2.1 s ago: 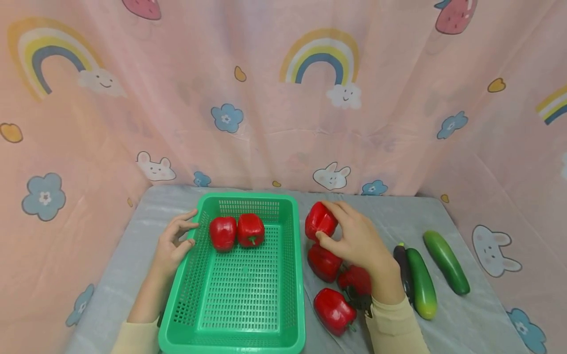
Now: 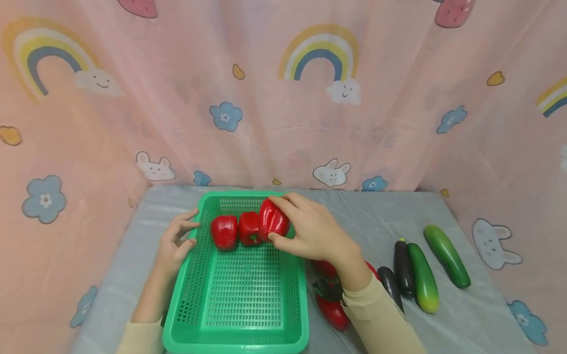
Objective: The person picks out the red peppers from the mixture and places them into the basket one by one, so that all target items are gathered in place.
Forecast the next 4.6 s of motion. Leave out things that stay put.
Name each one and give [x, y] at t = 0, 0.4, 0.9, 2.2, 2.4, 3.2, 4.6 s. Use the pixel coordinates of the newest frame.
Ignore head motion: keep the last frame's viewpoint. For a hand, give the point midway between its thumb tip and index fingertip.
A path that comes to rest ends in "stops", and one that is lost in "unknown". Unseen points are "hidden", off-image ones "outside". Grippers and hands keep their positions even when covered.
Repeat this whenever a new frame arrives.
red bell pepper: [274, 219] [262, 218] [241, 220] [217, 236] [214, 240] [215, 255] [216, 264]
right hand: [282, 216] [273, 215] [250, 219] [226, 234] [224, 238] [224, 252] [225, 263]

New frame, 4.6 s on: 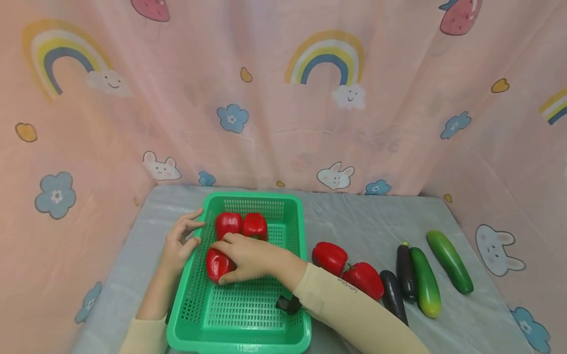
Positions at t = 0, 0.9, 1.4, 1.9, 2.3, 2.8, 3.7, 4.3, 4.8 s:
right hand: [229, 263] [231, 263] [232, 263] [231, 264] [232, 263] [232, 260] [234, 251] [234, 254] [241, 251]

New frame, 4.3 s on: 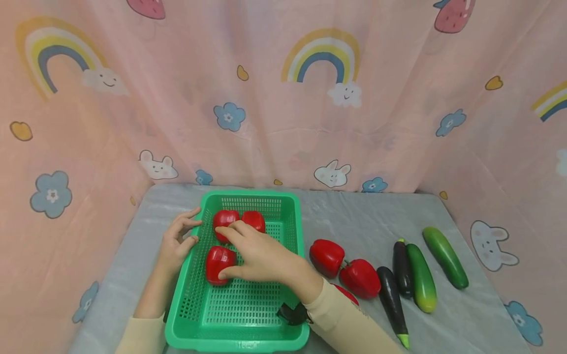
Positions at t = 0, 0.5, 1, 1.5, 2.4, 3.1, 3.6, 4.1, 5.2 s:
right hand: [231, 252] [238, 249] [256, 245] [280, 243] [313, 242] [327, 241] [332, 246] [334, 252] [335, 257]

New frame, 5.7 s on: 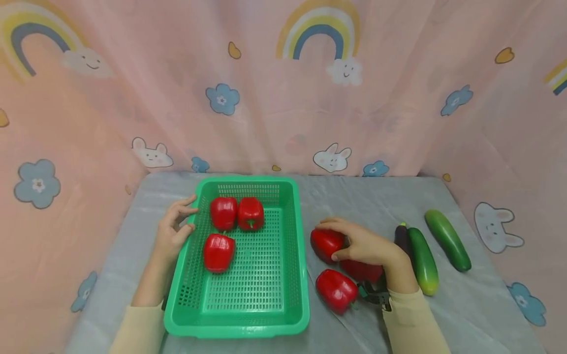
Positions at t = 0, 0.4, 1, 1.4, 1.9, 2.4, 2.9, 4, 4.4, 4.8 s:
red bell pepper: [328, 243] [329, 243] [328, 243] [329, 244] [330, 242] [331, 238] [333, 234] [327, 221] [319, 216] [305, 213]
right hand: [335, 242] [334, 241] [334, 239] [335, 239] [336, 237] [337, 232] [339, 228] [334, 215] [326, 210] [310, 208]

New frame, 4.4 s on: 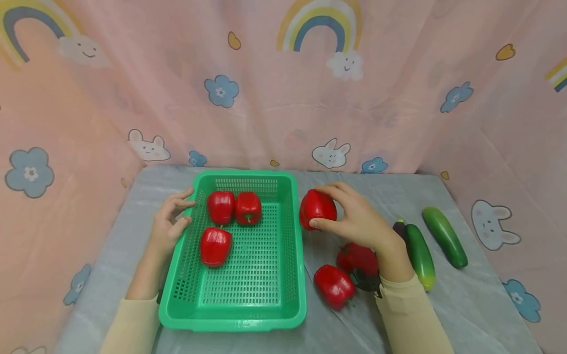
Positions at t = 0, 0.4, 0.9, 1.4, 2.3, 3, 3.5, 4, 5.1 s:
red bell pepper: [317, 210] [303, 207] [282, 208] [267, 214] [252, 214] [241, 219] [243, 229] [245, 237] [247, 241]
right hand: [324, 205] [309, 203] [287, 205] [272, 209] [257, 212] [246, 216] [250, 226] [252, 234] [251, 240]

